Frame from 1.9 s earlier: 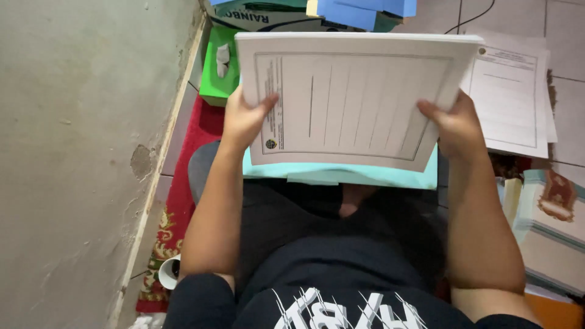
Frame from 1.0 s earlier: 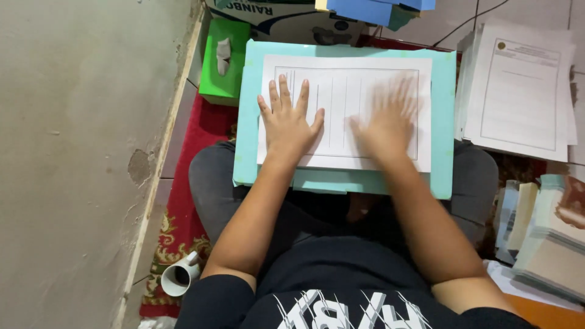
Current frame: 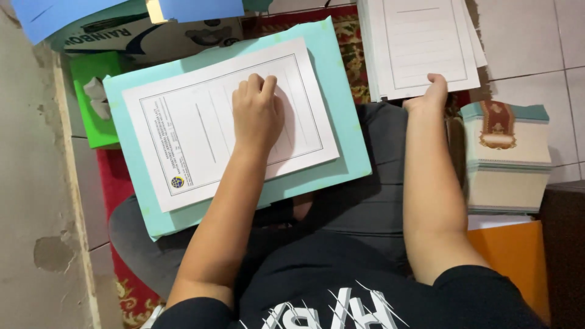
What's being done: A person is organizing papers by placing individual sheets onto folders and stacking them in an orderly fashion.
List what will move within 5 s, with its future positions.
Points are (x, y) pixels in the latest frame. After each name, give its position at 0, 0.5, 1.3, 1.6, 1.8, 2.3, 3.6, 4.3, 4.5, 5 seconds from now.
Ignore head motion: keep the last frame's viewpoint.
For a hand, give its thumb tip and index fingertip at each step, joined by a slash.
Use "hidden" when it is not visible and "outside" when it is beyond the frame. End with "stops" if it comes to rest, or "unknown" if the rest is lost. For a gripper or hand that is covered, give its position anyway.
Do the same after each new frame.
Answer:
batch of white printed forms: (425, 38) (423, 40) (424, 41) (424, 34) (424, 38) (425, 41) (380, 232) (233, 154) (240, 92) (248, 122)
left hand: (268, 99)/(273, 87) (267, 97)/(272, 87) (264, 96)/(270, 87) (264, 96)/(269, 87) (265, 96)/(269, 88) (262, 97)/(268, 87) (153, 224)/(203, 201) (86, 203)/(1, 169) (141, 155)/(110, 128) (146, 174)/(110, 147)
right hand: (424, 71)/(428, 80) (419, 75)/(413, 83) (419, 72)/(415, 81) (422, 67)/(418, 77) (420, 75)/(423, 83) (422, 64)/(418, 72) (522, 225)/(502, 215) (355, 113)/(361, 68) (324, 81)/(360, 43) (346, 112)/(350, 76)

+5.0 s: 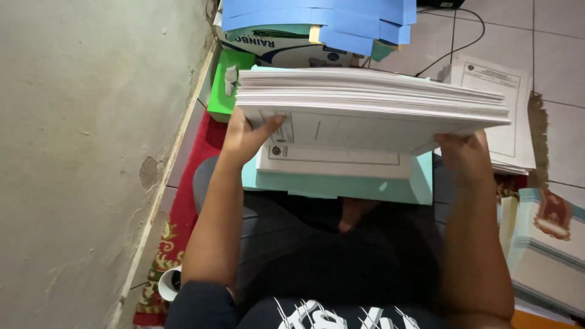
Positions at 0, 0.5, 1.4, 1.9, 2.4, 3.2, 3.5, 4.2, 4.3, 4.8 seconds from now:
thick stack of white printed forms: (335, 161) (335, 161) (335, 161) (335, 161) (335, 122) (276, 119) (313, 133) (369, 121) (365, 123) (370, 136)
batch of white printed forms: (367, 111) (383, 88) (360, 101) (338, 119) hidden hidden hidden hidden hidden hidden
left hand: (286, 119)/(267, 95) (282, 116)/(278, 109) (279, 115)/(266, 103) (265, 121)/(248, 112) (271, 106)/(265, 126) (229, 118)/(207, 114) (248, 131)/(227, 120) (296, 128)/(283, 105) (294, 122)/(280, 98) (291, 154)/(283, 137)
right hand: (439, 133)/(449, 109) (442, 132)/(461, 119) (430, 122)/(436, 101) (424, 127)/(423, 130) (419, 128)/(412, 134) (343, 129)/(364, 118) (398, 139)/(409, 124) (438, 136)/(453, 121) (432, 129)/(452, 122) (422, 165)/(438, 152)

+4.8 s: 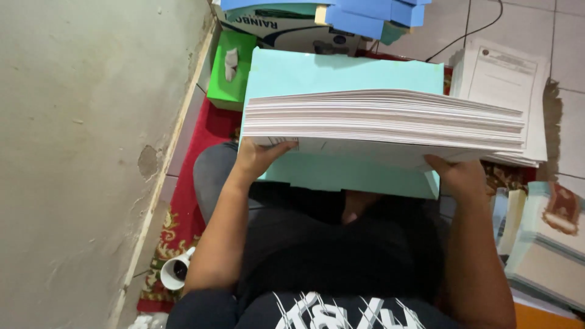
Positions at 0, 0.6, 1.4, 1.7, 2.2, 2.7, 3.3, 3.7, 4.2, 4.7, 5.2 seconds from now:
thick stack of white printed forms: (377, 128) (356, 116) (355, 119) (352, 115) stops
batch of white printed forms: (503, 93) (503, 93) (503, 93) (503, 93) (516, 103) (525, 95) (527, 96) (524, 96) (546, 86) (428, 144) (387, 128)
left hand: (293, 146)/(284, 127) (303, 102)/(294, 101) (368, 140)/(358, 110) (365, 140)/(355, 110) (361, 138)/(355, 109) (361, 137)/(354, 107) (360, 135)/(357, 105) (359, 136)/(356, 106) (360, 135)/(353, 108) (293, 111)/(304, 91) (277, 125)/(259, 102)
right hand: (429, 158)/(446, 144) (416, 114)/(419, 116) (426, 120)/(424, 123) (518, 139)/(505, 142) (483, 135)/(479, 147) (498, 127)/(492, 138) (504, 129)/(498, 135) (509, 128)/(500, 135) (529, 126)/(535, 120) (509, 175)/(551, 133) (484, 134)/(506, 109)

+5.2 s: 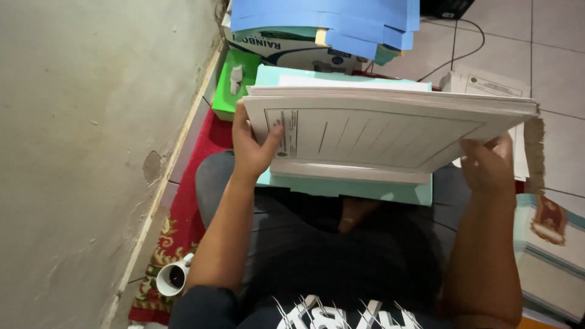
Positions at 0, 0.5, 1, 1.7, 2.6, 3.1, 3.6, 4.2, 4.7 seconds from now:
thick stack of white printed forms: (347, 170) (347, 170) (347, 170) (347, 170) (347, 170) (347, 170) (360, 122) (362, 149) (357, 180)
batch of white printed forms: (377, 126) (384, 98) (381, 122) (385, 96) (365, 113) (354, 120) hidden hidden hidden
left hand: (277, 123)/(261, 102) (283, 105)/(269, 84) (281, 111)/(278, 85) (287, 111)/(275, 92) (288, 138)/(282, 125) (282, 124)/(258, 109) (282, 99)/(276, 113) (300, 123)/(276, 125) (306, 152)/(280, 166)
right hand: (466, 139)/(486, 118) (464, 118)/(500, 90) (484, 117)/(538, 81) (455, 120)/(486, 104) (427, 137)/(433, 117) (437, 126)/(438, 124) (429, 119)/(431, 131) (409, 187)/(408, 189) (404, 226)/(406, 225)

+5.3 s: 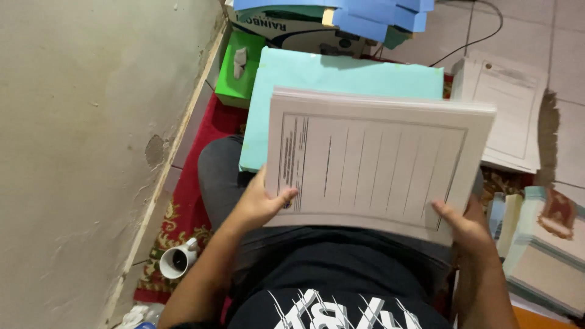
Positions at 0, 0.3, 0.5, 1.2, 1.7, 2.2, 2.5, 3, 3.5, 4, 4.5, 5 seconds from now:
thick stack of white printed forms: (370, 166) (386, 92) (372, 87) (376, 73) (380, 86) (373, 108) (378, 101) (360, 119) (364, 115) (358, 115) stops
left hand: (296, 189)/(284, 169) (296, 121)/(276, 89) (290, 132)/(275, 97) (263, 63)/(268, 56) (268, 76)/(267, 51) (284, 129)/(275, 105) (290, 117)/(276, 96) (300, 118)/(282, 123) (366, 131)/(357, 104) (360, 132)/(355, 107) (357, 130)/(353, 106) (356, 128)/(352, 105)
right hand: (438, 202)/(446, 185) (433, 141)/(453, 122) (426, 148)/(436, 127) (495, 106)/(491, 77) (504, 104)/(506, 69) (431, 150)/(445, 134) (447, 137)/(458, 119) (419, 125)/(422, 127) (419, 123)/(420, 127) (494, 149)/(488, 161) (488, 150)/(484, 162) (488, 151)/(482, 162)

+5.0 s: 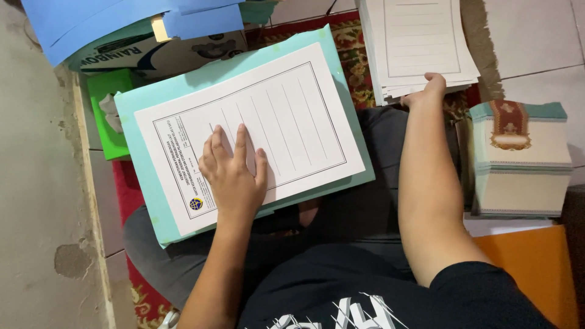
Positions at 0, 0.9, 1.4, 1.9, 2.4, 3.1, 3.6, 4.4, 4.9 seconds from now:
batch of white printed forms: (420, 40) (423, 33) (467, 20) outside outside hidden hidden outside outside
left hand: (259, 151)/(243, 126) (259, 150)/(243, 126) (259, 152)/(243, 130) (119, 216)/(151, 176) (140, 193)/(68, 176) (93, 208)/(38, 204) (119, 215)/(70, 233) (141, 184)/(113, 159) (186, 196)/(174, 176)
right hand: (427, 78)/(426, 88) (423, 63)/(422, 72) (475, 80)/(475, 62) (423, 162)/(405, 137) (376, 96)/(379, 75) (375, 92)/(405, 81) (406, 105)/(403, 81) (368, 91)/(388, 91) (352, 144)/(348, 115)

